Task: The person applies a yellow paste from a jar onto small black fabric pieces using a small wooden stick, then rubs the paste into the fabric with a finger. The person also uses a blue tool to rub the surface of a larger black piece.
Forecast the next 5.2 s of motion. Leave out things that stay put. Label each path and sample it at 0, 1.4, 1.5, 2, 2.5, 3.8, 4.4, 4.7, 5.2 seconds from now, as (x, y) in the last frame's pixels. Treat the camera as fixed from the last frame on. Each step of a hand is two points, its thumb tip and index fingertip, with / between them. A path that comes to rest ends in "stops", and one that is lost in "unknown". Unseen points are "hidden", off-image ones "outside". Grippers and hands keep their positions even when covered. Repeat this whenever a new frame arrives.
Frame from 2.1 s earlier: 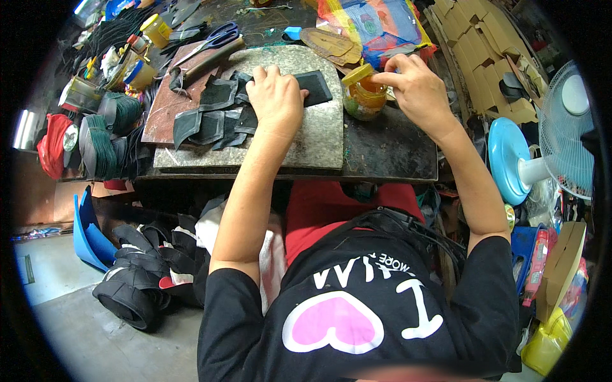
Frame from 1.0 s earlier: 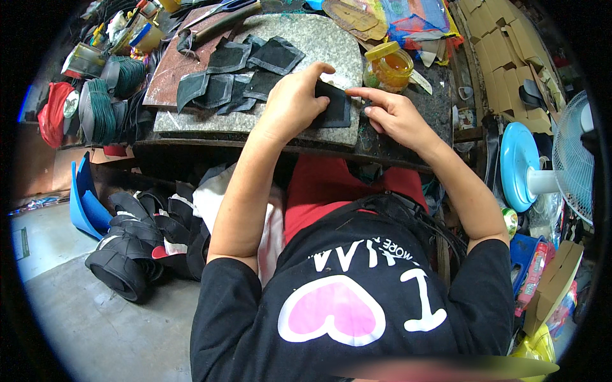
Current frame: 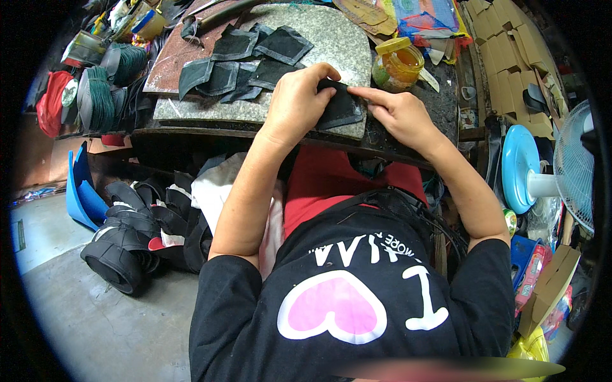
small black fabric piece: (339, 106) (331, 106) (332, 104) (337, 106) (335, 105) (224, 38) stops
glass jar of yellow paste: (397, 70) (397, 70) (397, 70) (397, 70) (397, 70) (397, 70) (397, 73) (426, 79) (418, 88)
gold jar lid: (393, 46) (393, 46) (393, 46) (393, 46) (393, 46) (393, 46) (397, 42) (403, 46) (411, 53)
left hand: (333, 89)/(334, 75) (328, 99)/(334, 63) (328, 96)/(334, 62) (327, 86)/(336, 57) (328, 87)/(335, 58) (204, 31)/(192, 19) (399, 41)/(397, 39) (423, 73)/(423, 45) (420, 80)/(426, 53)
right hand: (371, 108)/(353, 92) (414, 75)/(416, 60) (410, 80)/(413, 61) (361, 99)/(343, 78) (377, 131)/(350, 110) (420, 94)/(435, 49) (411, 77)/(412, 65) (416, 77)/(445, 45) (395, 94)/(431, 49)

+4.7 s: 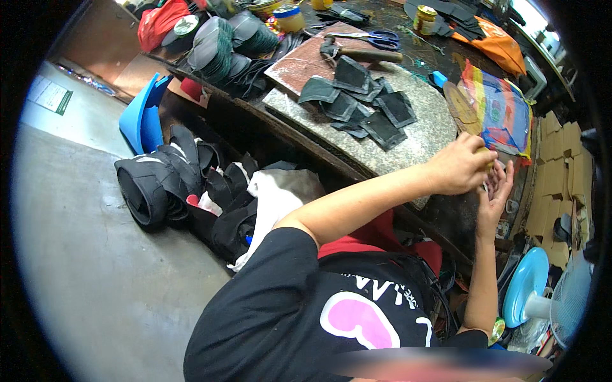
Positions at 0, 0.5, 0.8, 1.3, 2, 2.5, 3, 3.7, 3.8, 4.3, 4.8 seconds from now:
glass jar of yellow paste: (484, 183) (476, 188) (476, 181) (490, 186) (446, 166) (446, 161) (448, 154) (439, 153) (440, 155) (435, 141) (431, 136)
gold jar lid: (479, 151) (483, 159) (481, 157) (495, 162) (453, 131) (446, 130) (446, 128) (441, 134) (442, 139) (444, 126) (441, 122)
left hand: (484, 178)/(494, 156) (480, 182)/(493, 163) (478, 180)/(494, 159) (504, 169)/(498, 152) (457, 135)/(465, 120) (450, 133)/(447, 108) (452, 140)/(445, 111) (452, 149)/(441, 119) (450, 156)/(449, 123) (433, 159)/(427, 106) (433, 159)/(422, 103)
right hand: (477, 178)/(508, 161) (456, 185)/(497, 160) (458, 174)/(498, 152) (475, 190)/(511, 154) (446, 168)/(481, 120) (440, 169)/(483, 121) (434, 167)/(484, 118) (419, 165)/(473, 120) (420, 165)/(472, 120) (441, 148)/(457, 103) (438, 138)/(445, 119)

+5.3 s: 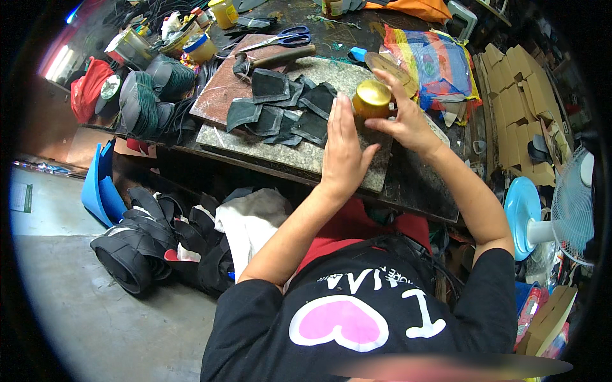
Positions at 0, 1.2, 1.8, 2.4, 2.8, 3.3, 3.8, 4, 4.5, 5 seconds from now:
glass jar of yellow paste: (369, 111) (330, 43) stops
gold jar lid: (373, 94) (329, 26) stops
small blue tool: (358, 54) (357, 55) (354, 43) (382, 127) (379, 123) stops
bundle of black leather strips: (181, 117) (181, 117) (181, 117) (181, 117) (191, 105) (191, 55) (238, 25) (235, 65) stops
left hand: (371, 143)/(346, 97) (370, 164)/(373, 151) (372, 165)/(374, 154) (233, 114)/(226, 97) (184, 102)/(188, 94) (165, 49)/(162, 41) (204, 25)/(203, 20) (228, 61)/(225, 58) (175, 104)/(169, 102) (108, 57)/(101, 60)
right hand: (365, 122)/(373, 68) (357, 55)/(363, 49) (360, 43)/(360, 37) (386, 127)/(384, 119) (383, 128)/(381, 119) stops

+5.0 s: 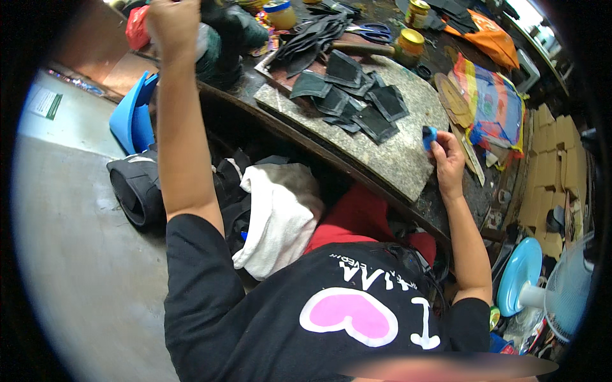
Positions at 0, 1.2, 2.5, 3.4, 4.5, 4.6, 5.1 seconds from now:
small blue tool: (429, 137) (454, 134) (425, 161) (435, 156) (477, 147) (477, 146) (468, 176)
long black leather strip: (220, 29) (424, 159) (404, 163) (410, 174) (441, 188) (450, 187) (442, 155)
left hand: outside (436, 127)/(428, 115) (417, 116)/(418, 129) (426, 133)/(426, 144) (437, 206)/(442, 189) (444, 209)/(448, 194) (448, 165)/(449, 160)
right hand: (432, 141)/(432, 133) (456, 137)/(453, 129) (432, 164)/(431, 155) (437, 165)/(436, 162) (485, 151)/(481, 143) (485, 150)/(481, 143) (475, 179)/(472, 168)

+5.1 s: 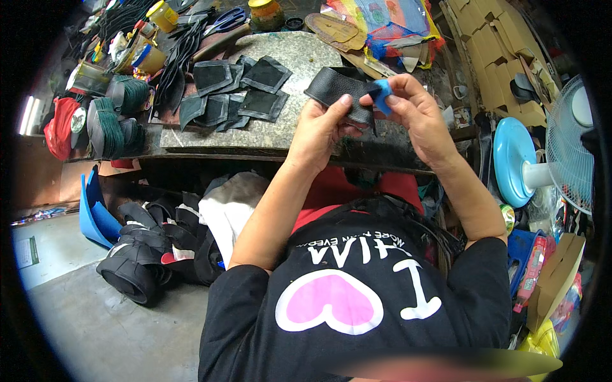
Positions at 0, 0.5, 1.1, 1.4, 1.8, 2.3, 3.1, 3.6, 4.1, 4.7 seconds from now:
small blue tool: (381, 95) (373, 98) (351, 106) (351, 103) (358, 103) (378, 82) (391, 82) (391, 83) (390, 83) (370, 81)
long black leather strip: (339, 92) (328, 99) (321, 92) (322, 93) (328, 96) (348, 127) (200, 17) (205, 61) stops
long black leather strip: hidden hidden hidden hidden hidden hidden hidden hidden (160, 53) (320, 94)
left hand: (351, 98)/(354, 92) (346, 106)/(346, 95) (325, 96)/(335, 95) (332, 98)/(344, 107) (333, 103)/(351, 104) (345, 118)/(351, 110) (208, 10)/(204, 4) (191, 56)/(186, 56) (149, 49)/(148, 47) (336, 145)/(332, 132)
right hand: (389, 94)/(381, 85) (381, 101)/(375, 89) (359, 112)/(356, 105) (362, 109)/(360, 100) (365, 99)/(365, 91) (379, 86)/(379, 81) (393, 82)/(391, 79) (393, 82)/(391, 80) (394, 82)/(391, 80) (382, 76)/(363, 56)

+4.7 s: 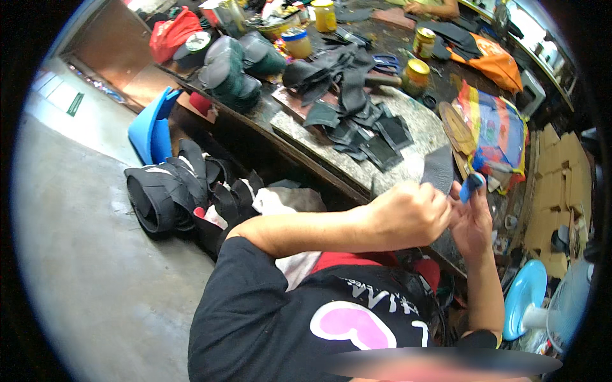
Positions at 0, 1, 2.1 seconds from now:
small blue tool: (470, 187) (423, 221) (430, 224)
long black leather strip: (437, 177) (424, 196) (384, 193)
left hand: (426, 219)/(430, 208) (421, 190)/(422, 182) (409, 204)/(411, 200)
right hand: (480, 188)/(474, 166) (432, 226)/(433, 214) (436, 226)/(433, 216)

